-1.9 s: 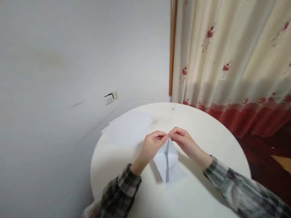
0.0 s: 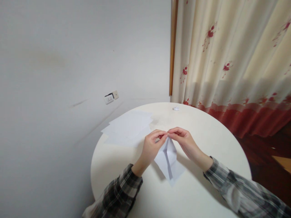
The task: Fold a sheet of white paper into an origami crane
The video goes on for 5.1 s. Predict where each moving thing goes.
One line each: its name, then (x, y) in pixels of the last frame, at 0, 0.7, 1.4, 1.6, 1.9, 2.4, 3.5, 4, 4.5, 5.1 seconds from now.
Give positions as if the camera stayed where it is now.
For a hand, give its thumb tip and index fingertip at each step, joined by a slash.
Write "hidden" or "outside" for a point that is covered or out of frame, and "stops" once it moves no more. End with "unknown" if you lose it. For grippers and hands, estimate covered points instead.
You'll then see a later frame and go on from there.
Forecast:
right hand: (170, 136)/(169, 133) (170, 135)/(169, 134) (171, 137)/(171, 136) (171, 137)/(171, 136) (170, 136)/(171, 135) (170, 135)/(170, 134) (170, 135)/(169, 135) (169, 136)/(168, 138) (170, 137)/(169, 139) (166, 137)/(166, 140)

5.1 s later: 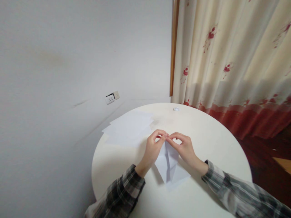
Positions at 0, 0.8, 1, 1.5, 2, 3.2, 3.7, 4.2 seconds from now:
folded white origami paper: (169, 163) (166, 155) (165, 149) (165, 146) (169, 149) (169, 149) (168, 145) (169, 143)
left hand: (166, 135)/(167, 137) (161, 132)/(161, 133) (160, 132)/(159, 131) (162, 134)/(160, 132) (162, 146)/(160, 134) (166, 148)/(159, 134) (165, 147)/(162, 138) (166, 143)/(164, 141)
right hand: (167, 139)/(167, 142) (169, 144)/(170, 147) (169, 144)/(171, 148) (170, 145)/(175, 149) (176, 139)/(175, 140) (171, 144)/(170, 141) (171, 139)/(171, 138) (172, 138)/(171, 136)

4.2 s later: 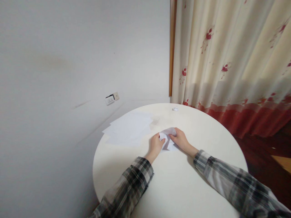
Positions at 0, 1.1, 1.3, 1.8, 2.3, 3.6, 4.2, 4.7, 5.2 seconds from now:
left hand: (164, 139)/(163, 138) (166, 137)/(164, 138) (166, 140)/(162, 135) (165, 144)/(163, 142) (161, 140)/(159, 139) (165, 148)/(166, 149) (165, 146)/(166, 147) (165, 146)/(166, 146) (166, 147)/(167, 148)
right hand: (170, 135)/(170, 133) (169, 138)/(166, 138) (171, 137)/(168, 138) (169, 140)/(166, 135) (164, 148)/(165, 144) (175, 151)/(167, 151) (176, 152)/(169, 155) (175, 151)/(167, 150) (177, 153)/(168, 155)

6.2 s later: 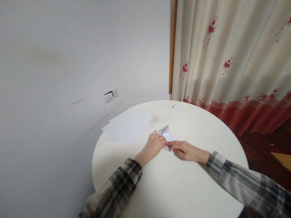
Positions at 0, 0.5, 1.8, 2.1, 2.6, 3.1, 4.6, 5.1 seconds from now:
folded white origami paper: (167, 137) (167, 138) (166, 142) (168, 141) (169, 140) (169, 141) stops
left hand: (167, 146)/(166, 144) (167, 145)/(167, 145) (169, 160)/(175, 155) (172, 163)/(178, 157) (173, 164)/(180, 158) (171, 166)/(177, 160) (170, 164)/(178, 157) (171, 164)/(180, 158)
right hand: (178, 151)/(170, 154) (177, 151)/(167, 150) (164, 148)/(169, 145) (163, 150)/(167, 143) (165, 138)/(167, 142) (167, 138)/(171, 143) (171, 149)/(175, 147) (170, 149)/(175, 148)

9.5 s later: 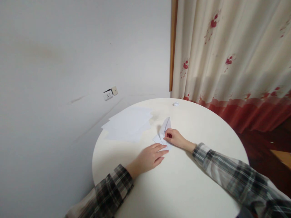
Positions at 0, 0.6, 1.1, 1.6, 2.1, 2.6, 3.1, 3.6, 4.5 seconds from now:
folded white origami paper: (163, 134) (163, 134) (164, 134) (163, 134) (163, 134) (164, 134) (163, 134) (164, 140) (165, 140)

